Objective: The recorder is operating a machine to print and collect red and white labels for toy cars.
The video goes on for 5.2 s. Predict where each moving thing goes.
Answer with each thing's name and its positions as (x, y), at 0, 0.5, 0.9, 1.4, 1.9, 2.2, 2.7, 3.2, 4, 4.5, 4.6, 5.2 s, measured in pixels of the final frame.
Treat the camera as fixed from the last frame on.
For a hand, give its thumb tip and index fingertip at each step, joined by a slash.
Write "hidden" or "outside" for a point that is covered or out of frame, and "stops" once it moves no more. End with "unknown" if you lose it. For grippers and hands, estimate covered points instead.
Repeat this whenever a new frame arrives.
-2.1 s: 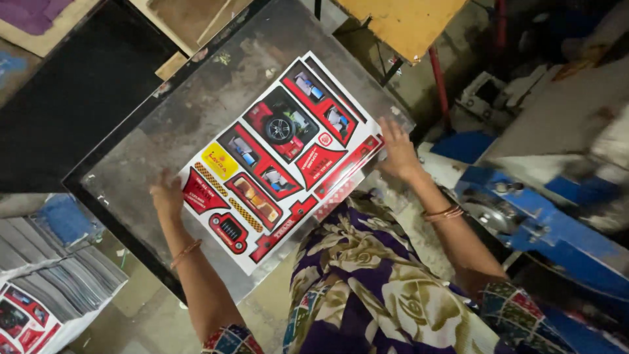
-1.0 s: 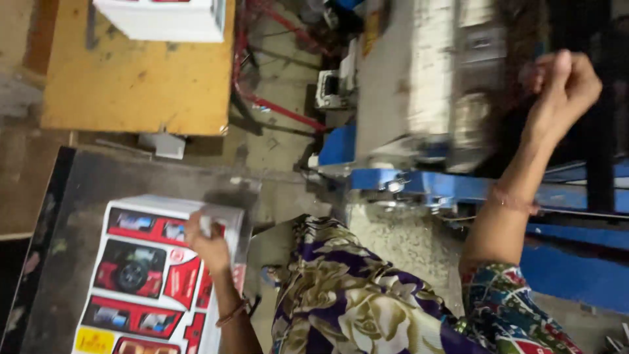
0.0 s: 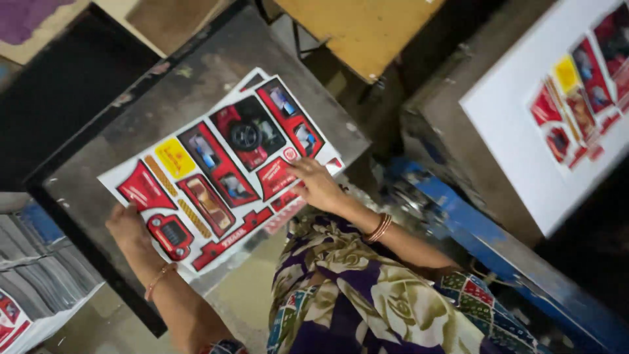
red and white toy car label sheet: (222, 177) (236, 165) (233, 157) (233, 157) (233, 157) (233, 157) hidden hidden hidden hidden hidden hidden
red and white toy car label sheet: hidden hidden hidden hidden (585, 102) (375, 123) (234, 188) (240, 175) (231, 169) (231, 169) (231, 169) hidden
red and white toy car label sheet: hidden hidden hidden hidden hidden hidden hidden hidden hidden (461, 129) (401, 135) (228, 195)
left hand: (134, 199)/(132, 194) (146, 169)/(147, 164) (151, 156)/(145, 150) (360, 148)/(363, 134) (415, 162)/(417, 157) (289, 148)/(284, 147) (138, 212)/(127, 206) (142, 182)/(143, 179) (400, 170)/(399, 155) (373, 158)/(376, 162) (317, 150)/(316, 155) (135, 217)/(122, 213)
right hand: (294, 190)/(290, 169) (337, 164)/(335, 130) (339, 170)/(345, 141) outside (471, 141)/(496, 131) (374, 176)/(381, 155) (304, 207)/(301, 171) (340, 178)/(342, 146) outside (385, 185)/(400, 160) (370, 191)/(379, 170) (314, 208)/(313, 168)

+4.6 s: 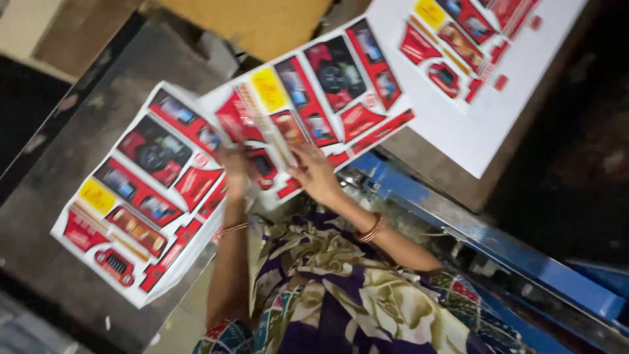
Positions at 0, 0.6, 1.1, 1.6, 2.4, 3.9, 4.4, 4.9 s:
red and white toy car label sheet: (307, 106) (158, 213) (169, 200) (141, 212) (141, 212) hidden hidden hidden
red and white toy car label sheet: hidden hidden hidden hidden (315, 113) (151, 205) stops
left hand: (239, 144)/(241, 148) (78, 261)/(63, 260) (75, 223)/(73, 221) (261, 163)/(251, 150) (251, 153)/(251, 153) (195, 180)/(177, 170) (346, 167)/(341, 151) (262, 154)/(263, 154)
right hand: (288, 171)/(291, 147) (246, 202)/(230, 163) (270, 178)/(266, 148) (532, 171)/(526, 166) (282, 185)/(287, 156) (354, 189)/(357, 178) outside (305, 185)/(309, 158)

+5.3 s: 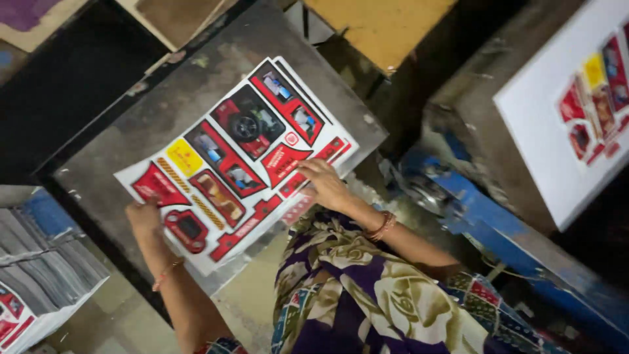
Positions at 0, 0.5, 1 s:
red and white toy car label sheet: (234, 165) (256, 158) (245, 152)
left hand: (157, 193)/(154, 194) (158, 162)/(163, 160) (266, 134)/(256, 124)
right hand: (302, 192)/(298, 168) (350, 161)/(357, 127) (412, 183)/(416, 172)

